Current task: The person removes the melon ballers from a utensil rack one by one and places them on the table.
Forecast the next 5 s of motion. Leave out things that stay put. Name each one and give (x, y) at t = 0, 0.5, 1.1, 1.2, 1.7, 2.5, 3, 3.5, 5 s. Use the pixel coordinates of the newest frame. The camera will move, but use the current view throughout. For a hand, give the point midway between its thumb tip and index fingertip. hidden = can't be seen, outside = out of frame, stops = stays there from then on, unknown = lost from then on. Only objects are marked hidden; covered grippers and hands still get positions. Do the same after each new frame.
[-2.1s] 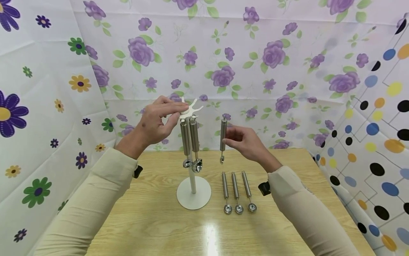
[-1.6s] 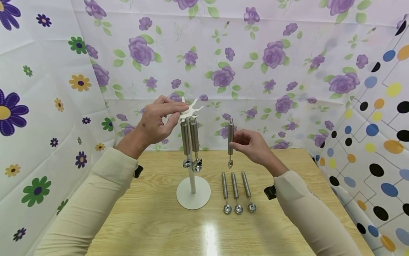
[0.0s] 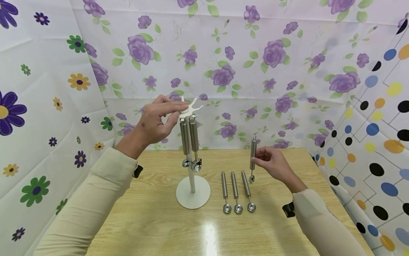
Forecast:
steel melon baller with oval scoop: (253, 156) (259, 162) (262, 168) (262, 169) (263, 175) (263, 180) (261, 182) (259, 184) (258, 188)
right hand: (249, 157) (254, 161) (258, 168) (258, 169) (258, 172) (259, 176) (257, 178) (255, 181) (253, 184)

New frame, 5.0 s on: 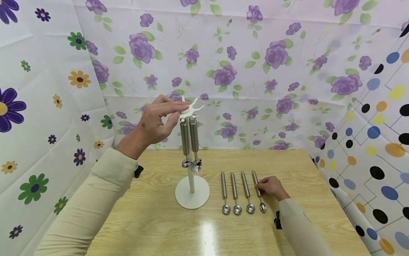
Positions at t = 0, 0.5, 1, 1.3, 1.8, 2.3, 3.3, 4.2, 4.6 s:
large steel scoop: (194, 142) (194, 142) (194, 142) (194, 142) (194, 142) (194, 142) (194, 142) (194, 142) (204, 138)
right hand: (253, 185) (257, 182) (257, 173) (251, 164) (246, 156) (238, 149) (222, 134) (206, 132) (199, 132)

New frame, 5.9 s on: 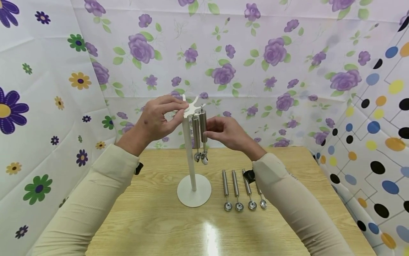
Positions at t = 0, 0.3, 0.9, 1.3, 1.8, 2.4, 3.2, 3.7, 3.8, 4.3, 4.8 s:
large steel scoop: (204, 134) (207, 133) (221, 139) (228, 143) (237, 146) (250, 152) (265, 161) (272, 165) (272, 166) (275, 174) (275, 178)
right hand: (201, 131) (204, 130) (218, 138) (225, 141) (234, 144) (247, 149) (260, 156) (267, 160) (268, 160) (270, 166) (270, 169)

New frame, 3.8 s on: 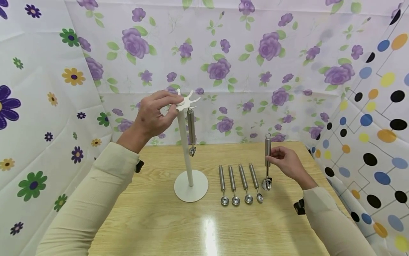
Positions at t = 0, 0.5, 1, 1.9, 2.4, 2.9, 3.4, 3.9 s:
large steel scoop: (268, 160) (270, 167) (270, 172) (268, 179) stops
right hand: (263, 155) (266, 160) (266, 163) (263, 170) (263, 174) (262, 176) (262, 176) (260, 168)

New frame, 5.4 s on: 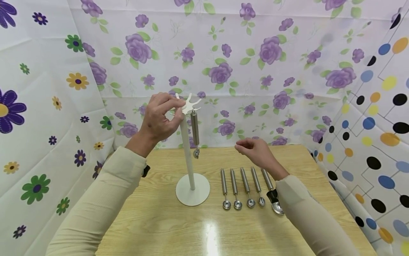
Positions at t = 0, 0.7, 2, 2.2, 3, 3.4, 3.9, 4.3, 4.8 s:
small steel melon baller: (195, 133) (195, 133) (194, 132) (195, 132) (208, 132) (222, 138) (234, 143) (251, 151) (273, 161)
right hand: (232, 145) (221, 136) (192, 134) (193, 134) (205, 135) (218, 140) (230, 145) (247, 152) (268, 160)

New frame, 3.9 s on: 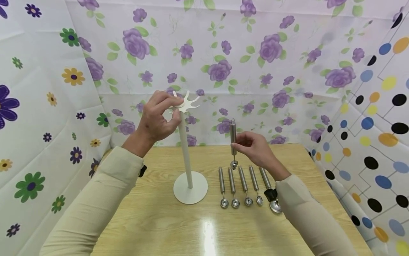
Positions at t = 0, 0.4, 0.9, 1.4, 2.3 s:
small steel melon baller: (233, 142) (250, 150) (272, 161) (280, 169) (279, 180)
right hand: (229, 144) (246, 151) (267, 159) (275, 167) (273, 176)

